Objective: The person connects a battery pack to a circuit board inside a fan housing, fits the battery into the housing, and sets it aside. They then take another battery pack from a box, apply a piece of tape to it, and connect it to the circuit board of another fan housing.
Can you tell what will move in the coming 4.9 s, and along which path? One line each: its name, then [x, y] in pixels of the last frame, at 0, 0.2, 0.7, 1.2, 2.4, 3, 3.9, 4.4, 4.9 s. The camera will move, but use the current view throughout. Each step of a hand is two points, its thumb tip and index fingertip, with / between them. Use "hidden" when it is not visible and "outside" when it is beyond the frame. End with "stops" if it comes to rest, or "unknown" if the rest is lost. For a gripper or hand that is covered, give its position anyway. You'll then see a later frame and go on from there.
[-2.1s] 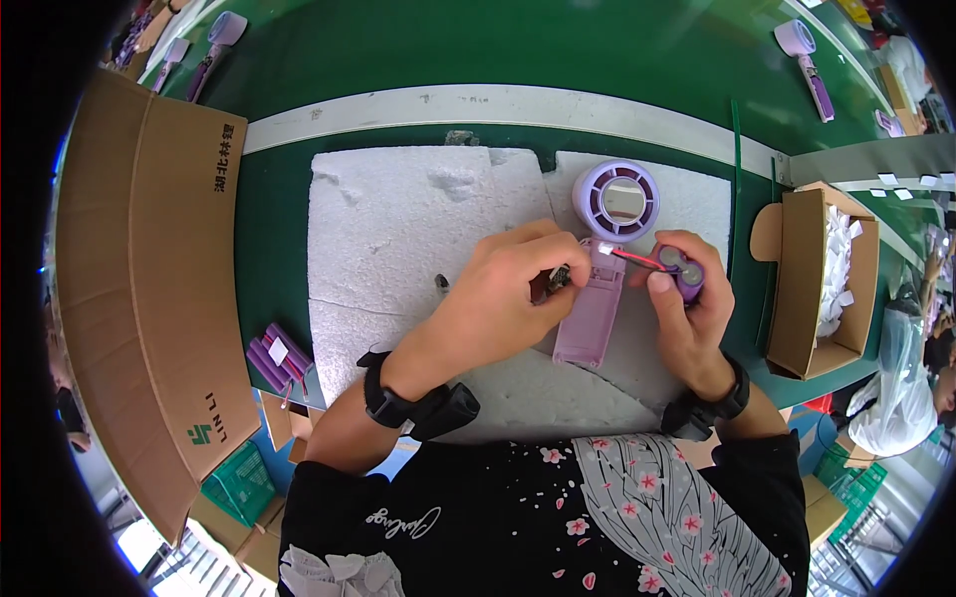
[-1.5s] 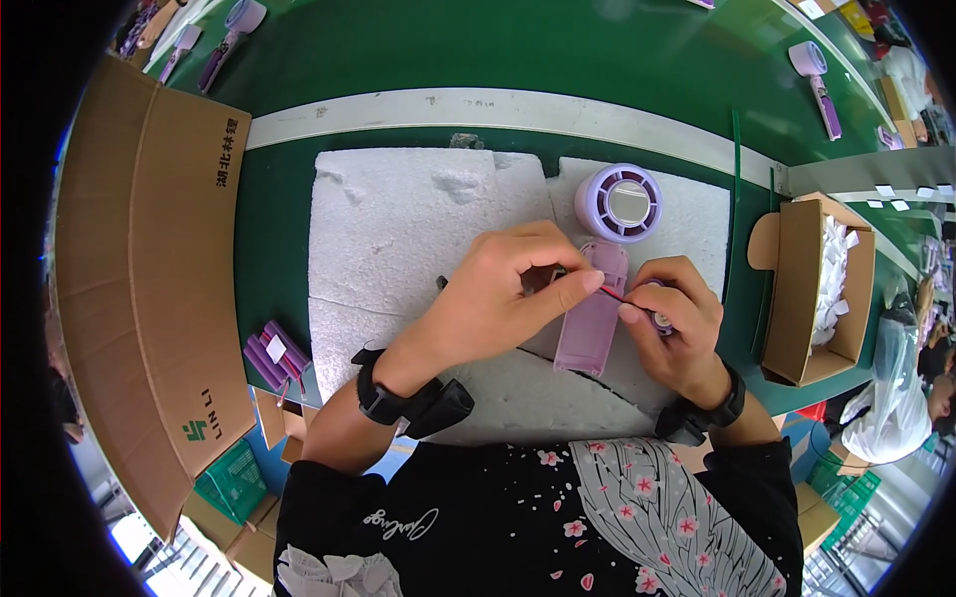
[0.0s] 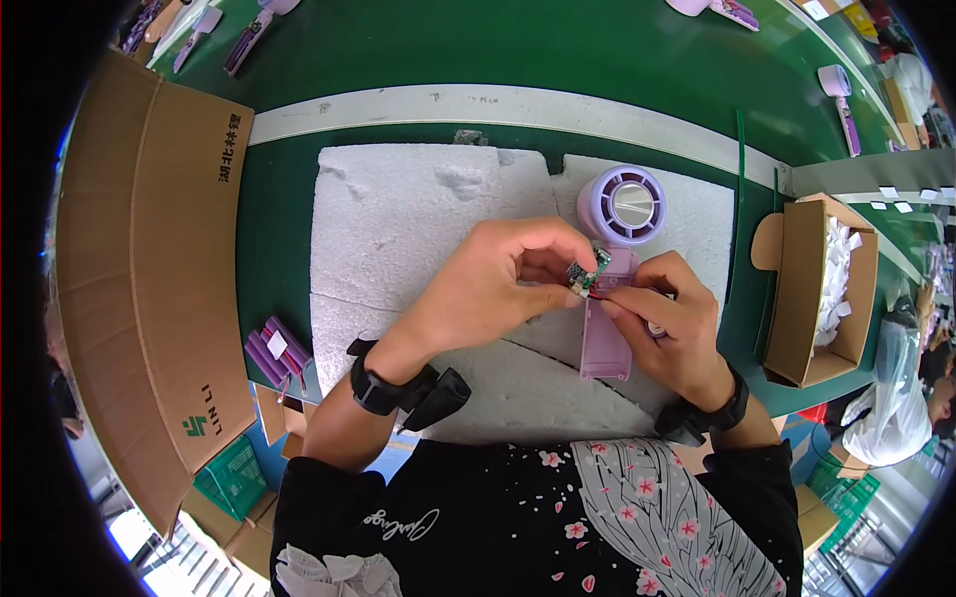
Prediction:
purple battery pack: [659, 319] [658, 320] [649, 311] [641, 303] [646, 295] [661, 301] [657, 310] stops
small green circuit board: [587, 273] [584, 274] [596, 278] [605, 278] [613, 270] [613, 278] [608, 288] stops
left hand: [571, 306]/[588, 269] [567, 308]/[587, 273] [569, 292]/[606, 263] [572, 290]/[596, 263] [576, 287]/[598, 264] [593, 300]/[612, 266] [598, 308]/[611, 263] [593, 305]/[602, 270] [594, 307]/[600, 271]
right hand: [608, 308]/[610, 296] [611, 305]/[613, 292] [610, 301]/[616, 271] [606, 296]/[615, 258] [610, 287]/[620, 249] [625, 292]/[635, 267] [621, 300]/[621, 276] stops

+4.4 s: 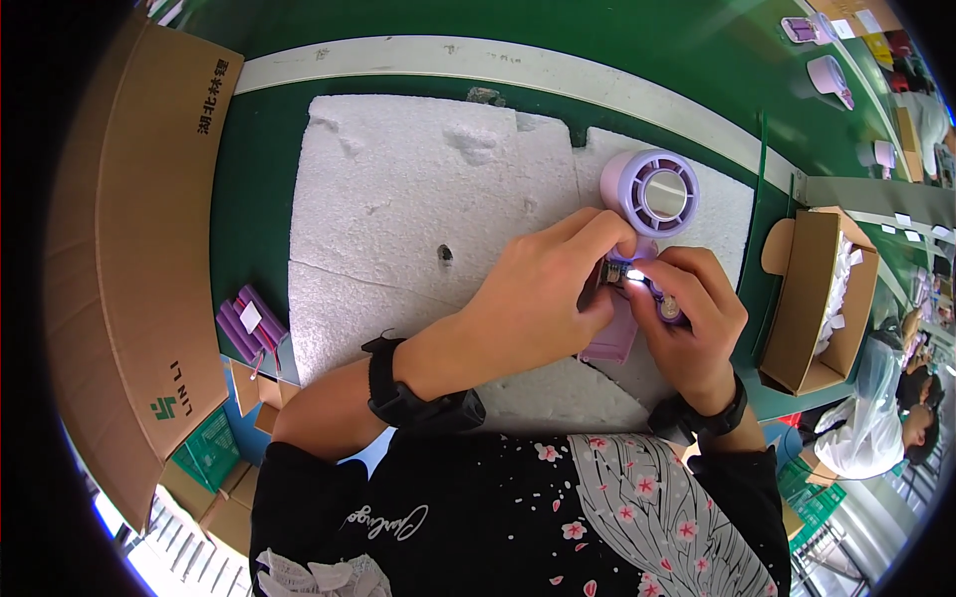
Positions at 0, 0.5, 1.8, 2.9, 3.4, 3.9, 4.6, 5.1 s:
purple handheld fan housing: [633, 251] [635, 253] [612, 232] [601, 221] [592, 198] [583, 205] [590, 207] [593, 208]
purple battery pack: [668, 306] [673, 307] [676, 285] [645, 264] [635, 238] [638, 247] [641, 274] [679, 289]
small green circuit board: [624, 275] [623, 272] [606, 251] [595, 241] [586, 208] [579, 216] [586, 224] [590, 231]
white tape backing paper: hidden hidden [691, 283] [658, 264] [720, 262] [775, 261] hidden hidden
left hand: [607, 288]/[624, 253] [609, 290]/[622, 254] [575, 259]/[624, 241] [566, 250]/[605, 235] [557, 219]/[594, 200] [555, 228]/[588, 208] [558, 239]/[598, 209] [563, 249]/[604, 214]
right hand: [635, 286]/[644, 262] [638, 282]/[648, 266] [664, 304]/[666, 266] [664, 278]/[671, 277] [650, 250]/[658, 263] [788, 283]/[793, 265] [616, 314]/[616, 252] [706, 360]/[641, 229]

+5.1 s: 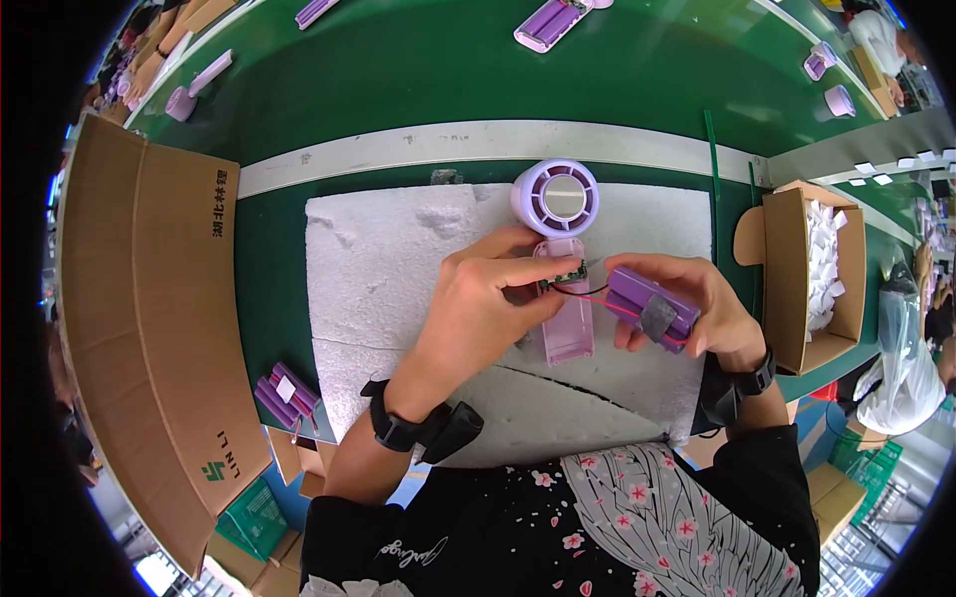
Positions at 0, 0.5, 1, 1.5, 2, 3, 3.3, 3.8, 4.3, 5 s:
purple handheld fan housing: [562, 255] [568, 256] [572, 255] [579, 251] [580, 253] [589, 245] [588, 246] [595, 247] stops
purple battery pack: [651, 310] [640, 340] [652, 336] [610, 363] [587, 349] [594, 340] [594, 337] [595, 322] stops
small green circuit board: [563, 276] [572, 275] [579, 272] stops
left hand: [544, 297]/[572, 258] [554, 289]/[574, 259] [554, 289]/[577, 259] [559, 284]/[579, 256] [552, 285]/[581, 257] [560, 278]/[585, 255] [557, 280]/[582, 257] [562, 282]/[587, 257] stops
right hand: [682, 371]/[610, 264] [664, 414]/[608, 293] [667, 413]/[612, 292] [603, 408]/[590, 316] [599, 379]/[570, 329] [604, 375]/[580, 322] [600, 367]/[583, 319] [600, 356]/[599, 328] [596, 352]/[608, 329] [597, 355]/[597, 317]

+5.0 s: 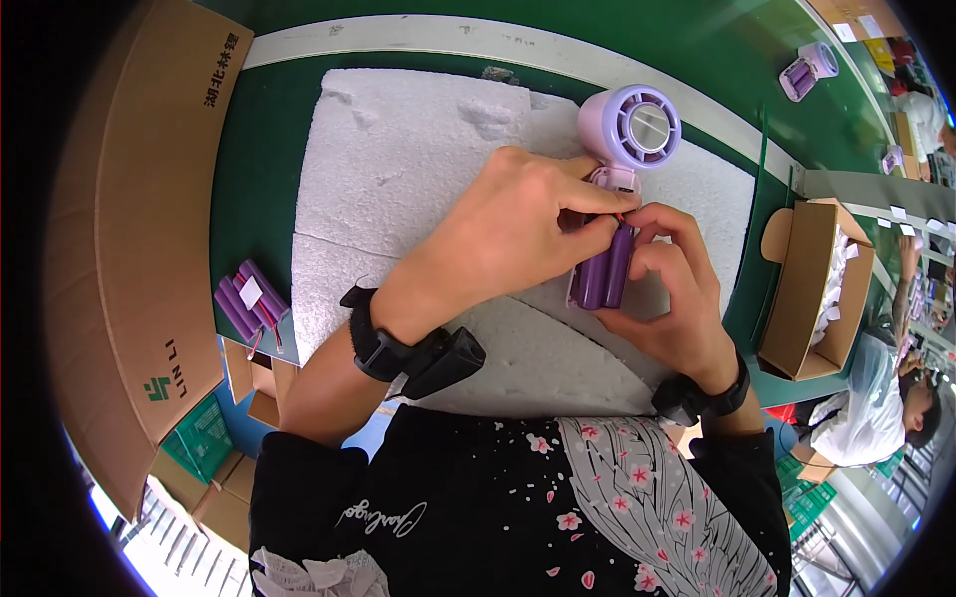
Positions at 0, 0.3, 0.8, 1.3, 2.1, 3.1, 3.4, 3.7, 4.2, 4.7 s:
purple handheld fan housing: [614, 191] [615, 188] [617, 196] [632, 187] [788, 62] stops
purple battery pack: [603, 267] [602, 258] [602, 271] [610, 264] hidden [815, 109] stops
purple handheld fan housing: outside outside outside outside outside [609, 127] [590, 206] [601, 227] [599, 197] [617, 212]
purple battery pack: [261, 291] [261, 291] [261, 291] [261, 291] [261, 291] [308, 360] [558, 301] [687, 297] [624, 253] [644, 287]
small green circuit board: hidden hidden hidden hidden hidden [586, 136] [578, 154] [569, 172] [554, 206] [576, 233]
left hand: [598, 222]/[630, 196] [589, 249]/[628, 196] [593, 264]/[633, 202] [605, 257]/[640, 198] [340, 339]/[333, 303] [338, 358]/[352, 351] [541, 260]/[538, 288] [675, 295]/[658, 268] [562, 242]/[574, 195] [563, 246]/[590, 233]
right hand: [604, 306]/[624, 263] [596, 302]/[625, 231] [606, 255]/[622, 220] [626, 289]/[629, 242] [649, 9]/outside [643, 147]/[627, 96] [598, 248]/[611, 180] [609, 250]/[654, 197] [589, 253]/[620, 234] [601, 254]/[631, 251]

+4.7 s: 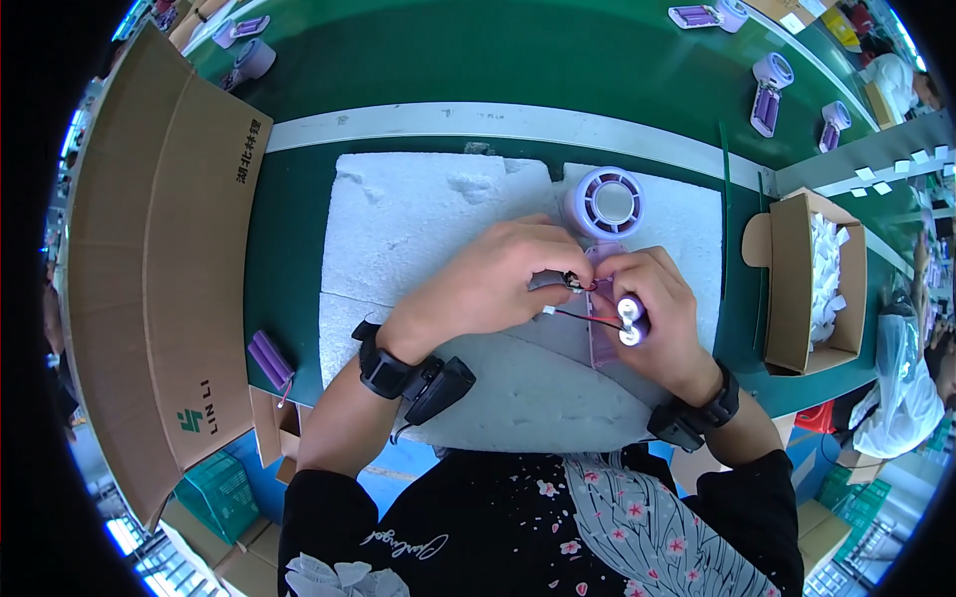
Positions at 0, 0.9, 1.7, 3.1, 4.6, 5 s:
purple battery pack: [632, 319] [621, 299] [668, 295] [648, 303] [641, 310] [634, 315]
small green circuit board: [572, 281] [573, 269] [571, 266] [571, 263] [575, 259] [592, 258]
left hand: [563, 294]/[584, 278] [565, 283]/[588, 276] [574, 289]/[586, 277] [580, 287]/[595, 265] [574, 287]/[581, 257] [568, 280]/[603, 244]
right hand: [598, 298]/[621, 290] [612, 290]/[610, 277] [619, 273]/[635, 256] [610, 285]/[614, 275] [607, 289]/[611, 279] [601, 296]/[601, 284]

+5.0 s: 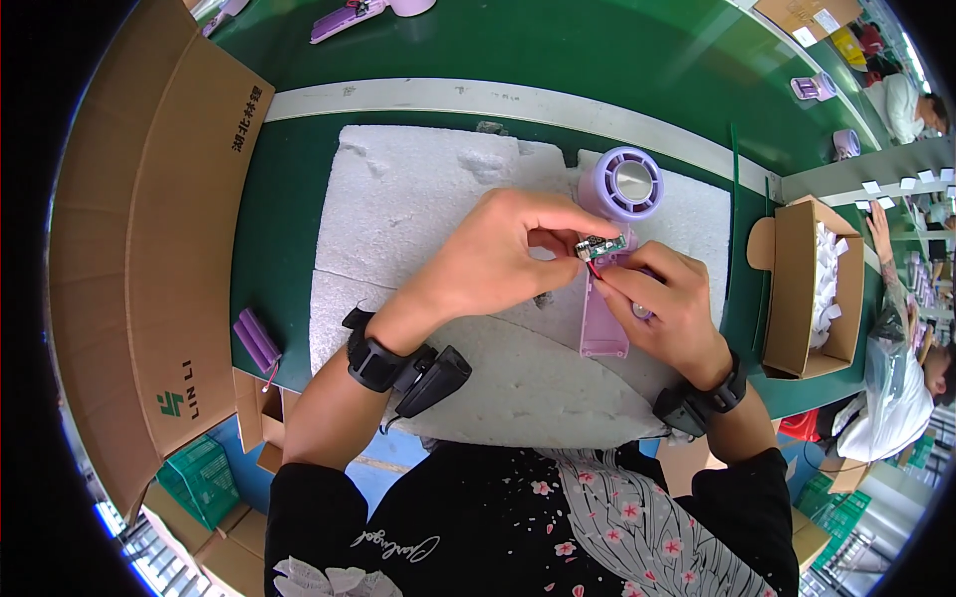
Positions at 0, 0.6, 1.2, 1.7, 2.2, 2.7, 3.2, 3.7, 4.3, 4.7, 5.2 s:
purple handheld fan housing: [614, 246] [613, 249] [614, 246] [613, 245] [614, 247] [616, 249] [615, 249] [614, 249] [613, 250] [615, 250] [598, 229]
purple battery pack: [642, 306] [647, 285] [647, 266] [646, 266] [659, 273] [659, 288] [659, 292] [658, 294] [658, 292] [664, 274] [665, 279]
small green circuit board: [600, 246] [606, 256] [615, 246] [616, 245] [613, 249] [612, 259] [610, 260] [609, 261] [611, 260] [611, 266] [599, 242]
left hand: [573, 268]/[613, 232] [575, 271]/[623, 243] [579, 260]/[605, 235] [575, 256]/[602, 236] [593, 279]/[611, 239] [589, 281]/[611, 241] [593, 283]/[613, 240] [595, 282]/[614, 239] [598, 254]/[612, 241] [592, 258]/[632, 248] [572, 254]/[622, 235]
right hand: [604, 286]/[607, 274] [608, 274]/[620, 247] [605, 263]/[628, 224] [606, 259]/[622, 225] [621, 262]/[630, 239] [624, 270]/[631, 252] [624, 273]/[630, 253] [625, 272]/[630, 250] [621, 269]/[626, 246] [625, 265]/[645, 249] [657, 284]/[647, 245]

